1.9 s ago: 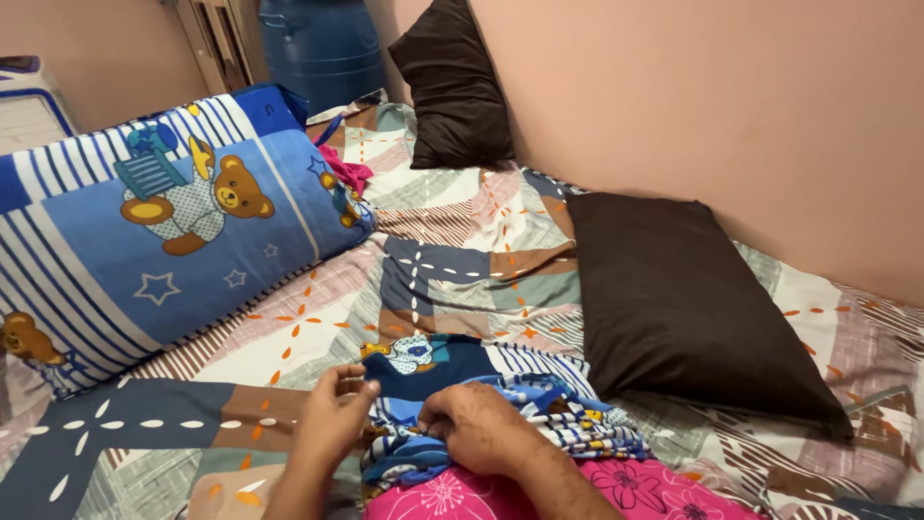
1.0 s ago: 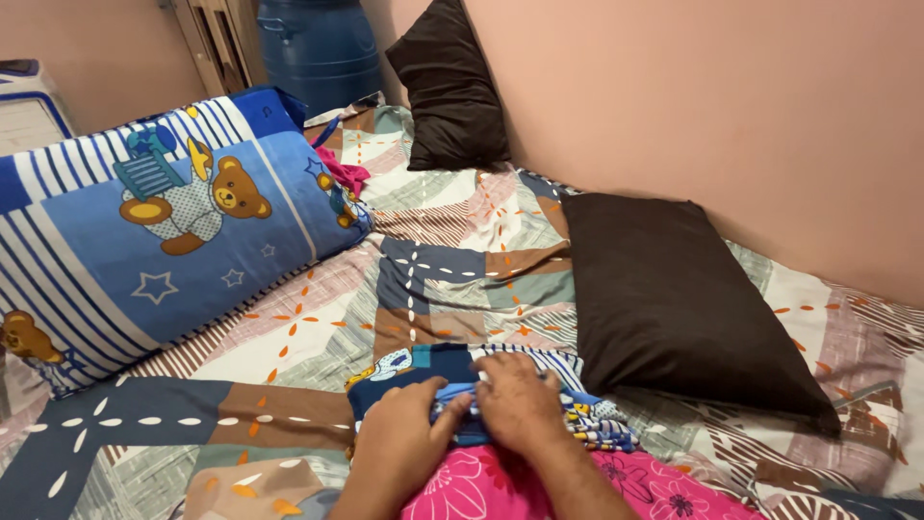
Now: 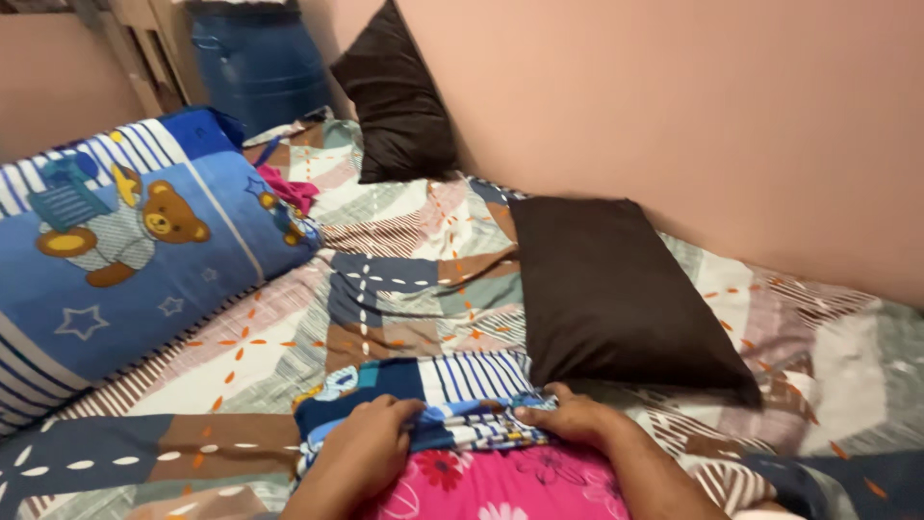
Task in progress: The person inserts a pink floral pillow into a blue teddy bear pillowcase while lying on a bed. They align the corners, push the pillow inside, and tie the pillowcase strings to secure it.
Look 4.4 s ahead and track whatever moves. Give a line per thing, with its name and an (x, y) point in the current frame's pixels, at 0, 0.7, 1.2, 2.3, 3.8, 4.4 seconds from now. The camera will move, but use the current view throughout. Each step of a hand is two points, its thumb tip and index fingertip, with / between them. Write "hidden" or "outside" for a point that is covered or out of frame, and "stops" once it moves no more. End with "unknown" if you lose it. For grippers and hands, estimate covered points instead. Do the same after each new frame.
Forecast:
pink floral pillow: (498, 491) (573, 414) (461, 340) (315, 472) (305, 492) (318, 490)
blue teddy bear pillowcase: (426, 402) (461, 308) (423, 196) (358, 353) (324, 386) (333, 385)
left hand: (412, 433)/(419, 414) (479, 332)/(432, 316) (394, 228)/(421, 233) (286, 383)/(288, 329) (315, 391)/(306, 390) (296, 420)/(319, 394)
right hand: (515, 415)/(543, 392) (519, 332)/(501, 291) (410, 270)/(397, 244) (278, 389)/(303, 350) (335, 416)/(346, 360) (362, 423)/(370, 403)

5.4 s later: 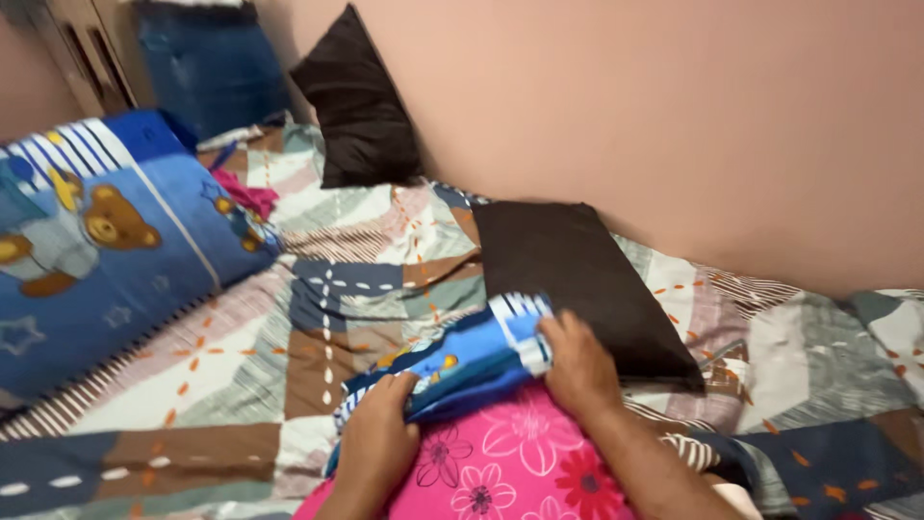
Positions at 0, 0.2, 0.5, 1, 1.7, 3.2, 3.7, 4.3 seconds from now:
pink floral pillow: (484, 469) (466, 480) (445, 495) (482, 480) (463, 485) (519, 437) (466, 382) (480, 415)
blue teddy bear pillowcase: (450, 364) (443, 358) (446, 360) (450, 367) (425, 382) (419, 349) (456, 207) (435, 275)
left hand: (408, 419)/(417, 377) (378, 419)/(381, 392) (348, 443)/(352, 416) (345, 463)/(349, 433) (341, 454)/(331, 462) (479, 358)/(479, 326) (437, 272)/(435, 225) (411, 328)/(399, 294)
right hand: (550, 348)/(538, 328) (550, 369)/(535, 348) (445, 426)/(435, 381) (399, 436)/(405, 431) (395, 446)/(408, 436) (512, 398)/(496, 381) (465, 271)/(465, 252) (457, 375)/(474, 321)

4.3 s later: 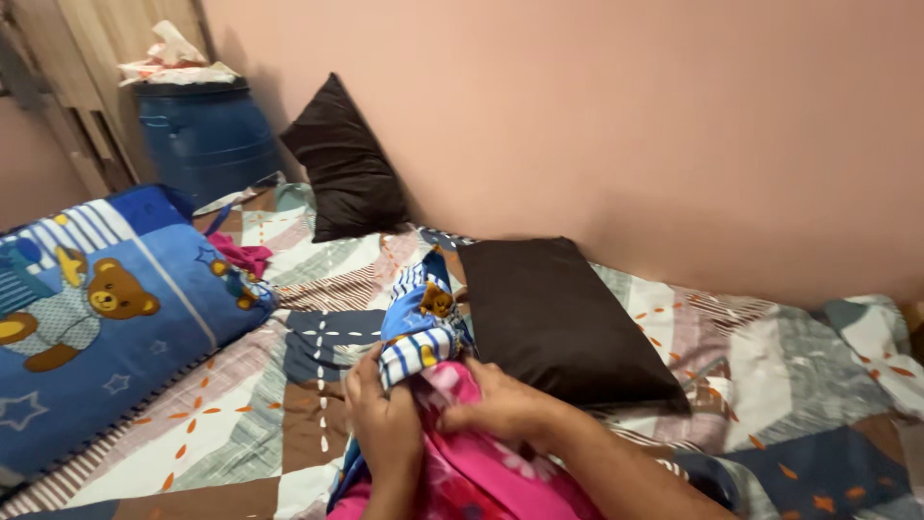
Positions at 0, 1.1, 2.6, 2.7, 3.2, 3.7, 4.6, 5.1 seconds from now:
pink floral pillow: (469, 465) (428, 471) (437, 514) (434, 515) outside outside outside outside
blue teddy bear pillowcase: (416, 329) (388, 335) (350, 391) (349, 384) (373, 403) (385, 410) (363, 413) (345, 387)
left hand: (396, 383)/(383, 351) (347, 391)/(342, 363) (374, 460)/(355, 404) (377, 453)/(365, 398) (270, 497)/(273, 457) (324, 498)/(331, 444) (355, 447)/(347, 447) (333, 451)/(336, 425)
right hand: (442, 427)/(457, 370) (376, 408)/(400, 364) (410, 414)/(422, 408) (401, 416)/(422, 416) (369, 441)/(366, 426) (354, 483)/(345, 463) (380, 467)/(390, 422) (426, 446)/(469, 397)

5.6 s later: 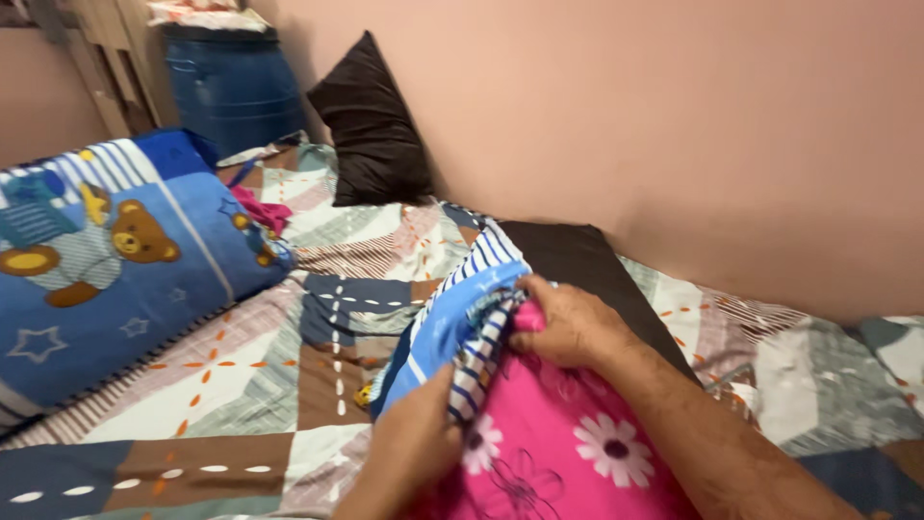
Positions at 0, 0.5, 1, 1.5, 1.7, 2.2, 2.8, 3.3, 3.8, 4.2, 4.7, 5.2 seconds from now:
pink floral pillow: (541, 433) (556, 464) (578, 470) (578, 474) (549, 479) (537, 493) (532, 481) (469, 499) (471, 486) (428, 444) (422, 438) (415, 461)
blue teddy bear pillowcase: (448, 329) (459, 370) (483, 369) (486, 374) (474, 373) (497, 367) (486, 357) (431, 364) (414, 375) (421, 338) (423, 335) (423, 370)
left hand: (450, 413)/(452, 369) (503, 450)/(506, 409) (555, 409)/(561, 374) (568, 418)/(571, 395) (535, 436)/(533, 402) (415, 466)/(398, 470) (368, 389)/(386, 372) (344, 418)/(334, 349) (331, 417)/(343, 397) (340, 427)/(363, 400) (367, 440)/(365, 381) (369, 425)/(333, 389)
right hand: (518, 344)/(524, 286) (563, 371)/(542, 347) (602, 402)/(590, 387) (614, 400)/(608, 380) (574, 407)/(554, 368) (467, 469)/(480, 425) (443, 381)/(431, 354) (393, 379)/(396, 341) (355, 409)/(347, 385) (444, 359)/(444, 340) (453, 367)/(450, 350) (405, 400)/(387, 354)

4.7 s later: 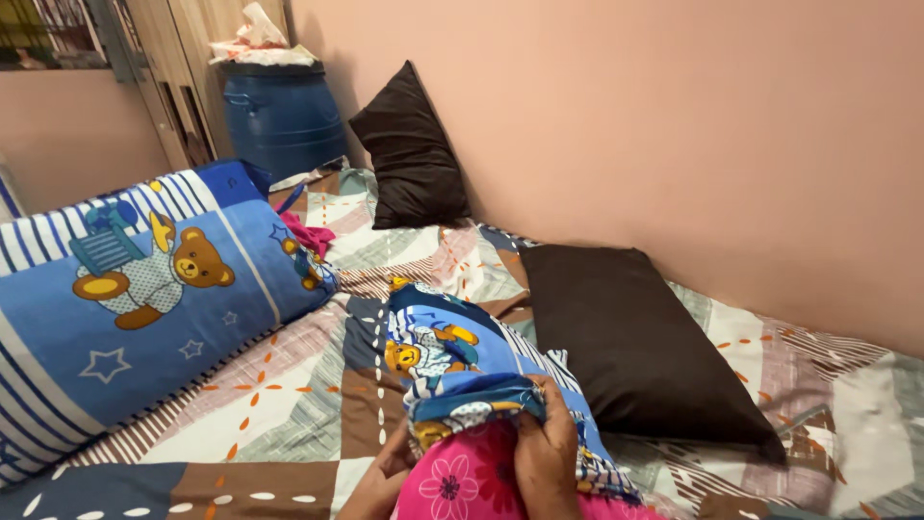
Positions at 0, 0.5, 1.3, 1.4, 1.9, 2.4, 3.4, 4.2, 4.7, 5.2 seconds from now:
pink floral pillow: (484, 477) (478, 502) outside outside outside outside outside (600, 513) (595, 435) (513, 458)
blue teddy bear pillowcase: (484, 368) (485, 405) (479, 430) (482, 429) (473, 427) (480, 436) (479, 430) (480, 423) (556, 212) (464, 311)
left hand: (426, 474)/(423, 412) (427, 458)/(391, 418) (415, 480)/(394, 439) (423, 484)/(409, 442) outside/(418, 484) outside/(399, 494) (557, 477)/(548, 458) (573, 448)/(524, 406) (498, 289)/(505, 268) (459, 357)/(431, 353)
right hand: (516, 405)/(514, 387) (473, 440)/(456, 392) (432, 508)/(431, 441) (449, 496)/(437, 449) (447, 501)/(425, 468) outside/(409, 504) (589, 482)/(611, 454) (594, 453)/(582, 430) (539, 292)/(539, 251) (491, 386)/(468, 368)

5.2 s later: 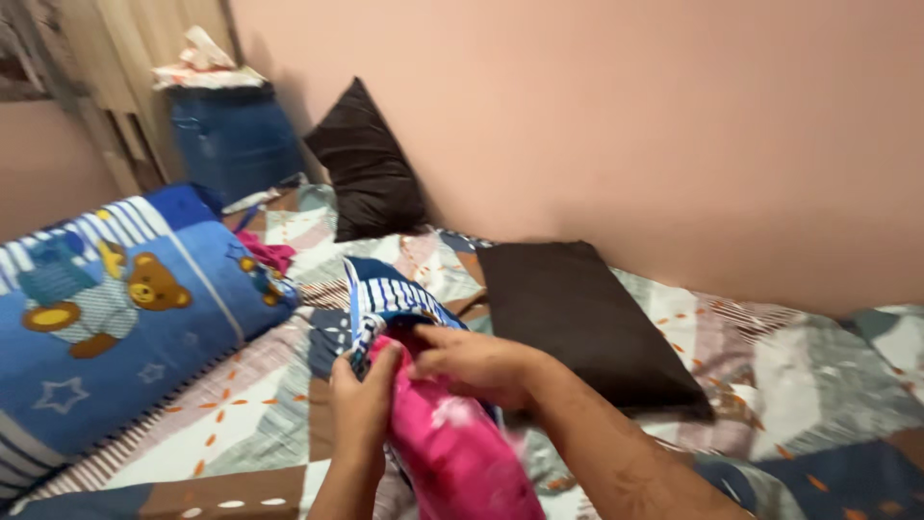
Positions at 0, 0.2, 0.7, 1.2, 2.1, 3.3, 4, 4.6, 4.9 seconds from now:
pink floral pillow: (448, 433) (436, 445) (369, 484) (355, 498) (377, 509) (394, 511) outside (445, 469) (486, 419)
blue teddy bear pillowcase: (397, 303) (404, 308) (382, 357) (359, 375) (361, 385) (378, 395) (372, 395) (403, 351) (434, 329)
left hand: (392, 345)/(370, 346) (386, 362)/(347, 327) (308, 428)/(305, 382) (313, 446)/(314, 415) (357, 473)/(326, 423) (328, 477)/(346, 417) (448, 435)/(443, 417) (431, 401)/(415, 360) (454, 345)/(429, 313)
right hand: (421, 369)/(402, 355) (394, 399)/(375, 384) (344, 439)/(384, 380) (360, 443)/(393, 411) (413, 439)/(402, 412) (483, 436)/(465, 414) (470, 434)/(462, 450) (480, 349)/(478, 323) (518, 372)/(486, 323)

